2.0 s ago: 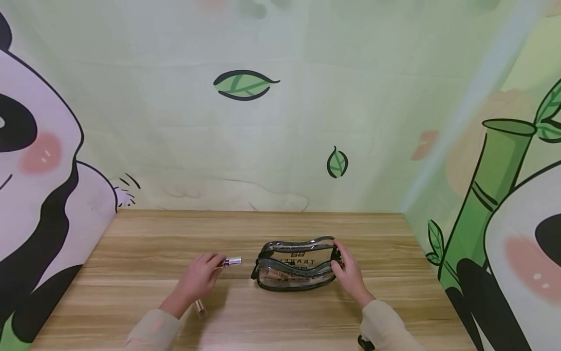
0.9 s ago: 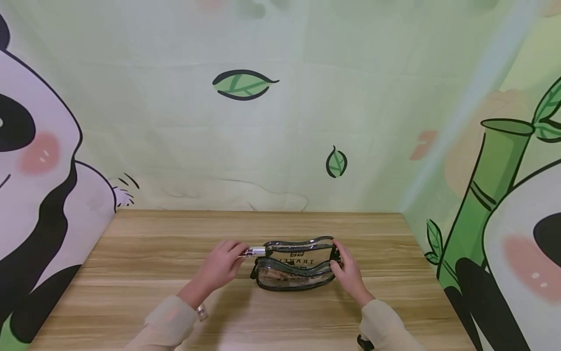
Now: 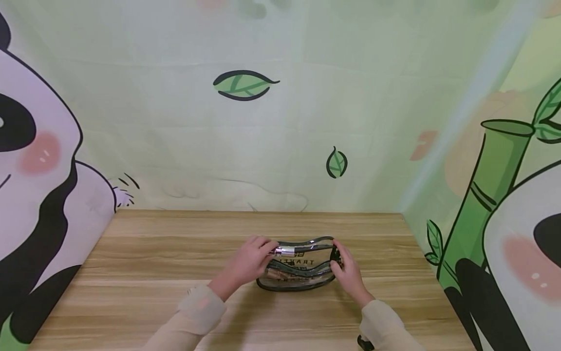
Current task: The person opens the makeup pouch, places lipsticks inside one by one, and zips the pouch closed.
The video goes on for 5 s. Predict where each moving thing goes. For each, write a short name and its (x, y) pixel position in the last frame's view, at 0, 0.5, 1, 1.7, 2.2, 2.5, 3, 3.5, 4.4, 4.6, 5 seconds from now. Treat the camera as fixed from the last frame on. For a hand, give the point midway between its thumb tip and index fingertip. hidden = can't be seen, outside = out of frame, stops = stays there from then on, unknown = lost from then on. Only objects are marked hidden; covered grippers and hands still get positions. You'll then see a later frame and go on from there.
red lipstick with silver cap: (281, 251) (292, 253) (298, 253) (304, 258) (303, 259) (297, 260) stops
left hand: (274, 244) (284, 246) (288, 245) (293, 247) (292, 250) (292, 251) (291, 251) (291, 251) (289, 249) (285, 248) (270, 246)

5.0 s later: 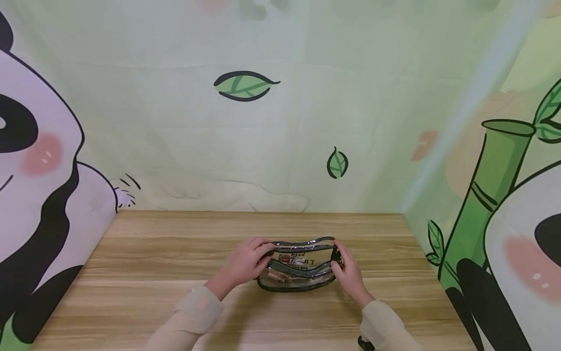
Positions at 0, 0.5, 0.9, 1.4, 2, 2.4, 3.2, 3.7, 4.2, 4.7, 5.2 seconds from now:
rose-gold lipstick tube: (198, 303) (198, 303) (198, 303) (198, 303) (198, 303) (199, 305) (204, 304) (204, 302) (205, 302) (206, 293) (207, 284)
left hand: (271, 246) (244, 247) (224, 255) (209, 268) (206, 279) (206, 286) (207, 291) (205, 290) (205, 289) (205, 283) (208, 274)

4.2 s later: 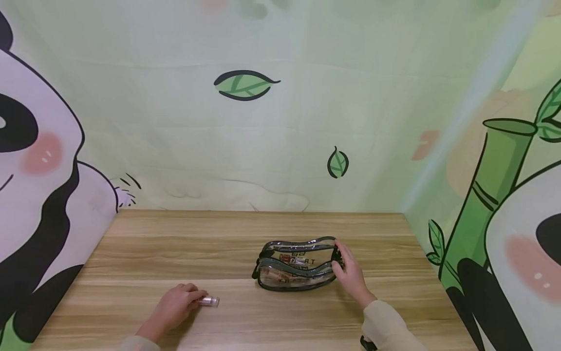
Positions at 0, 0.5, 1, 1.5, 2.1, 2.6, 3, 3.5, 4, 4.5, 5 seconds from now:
rose-gold lipstick tube: (206, 301) (206, 293) (208, 283) (214, 274) (221, 263) (229, 257) (237, 252) (249, 249) (263, 248) (277, 248) (289, 251)
left hand: (206, 289) (206, 282) (208, 273) (215, 265) (222, 257) (230, 251) (237, 247) (248, 244) (261, 243) (272, 243) (283, 245)

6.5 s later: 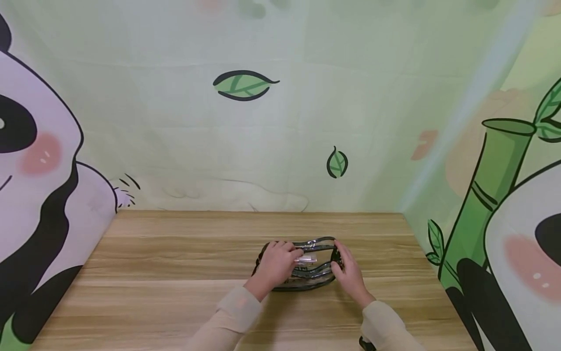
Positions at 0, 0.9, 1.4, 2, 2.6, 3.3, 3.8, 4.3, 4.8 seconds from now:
left hand: (296, 251) (295, 251) (294, 252) (290, 249) (269, 244) (255, 250) (256, 254) (256, 251) (276, 244)

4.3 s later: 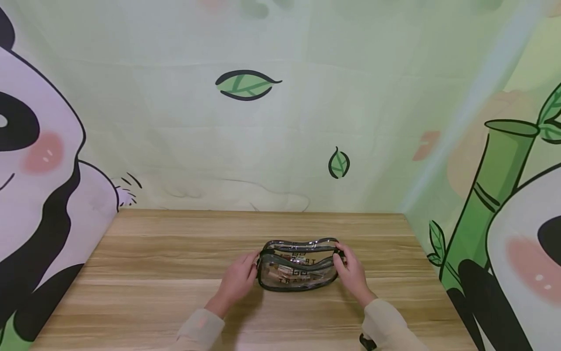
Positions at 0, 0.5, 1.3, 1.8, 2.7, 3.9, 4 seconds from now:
left hand: (257, 251) (277, 244) stops
right hand: (328, 243) (327, 242) (335, 239) (335, 245) (333, 252) (329, 257) (329, 256)

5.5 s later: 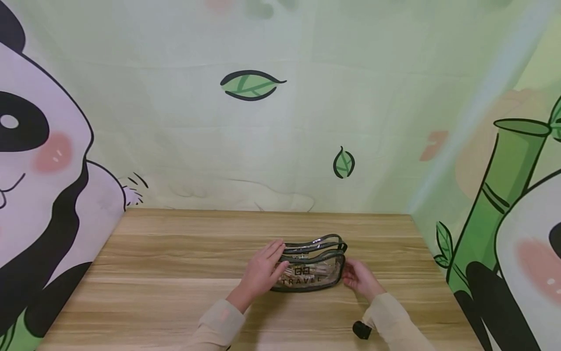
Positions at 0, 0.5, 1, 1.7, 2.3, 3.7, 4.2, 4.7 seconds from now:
right hand: (334, 255) (340, 251) (337, 250) (340, 247) (341, 244) (335, 243) (331, 245) (329, 245)

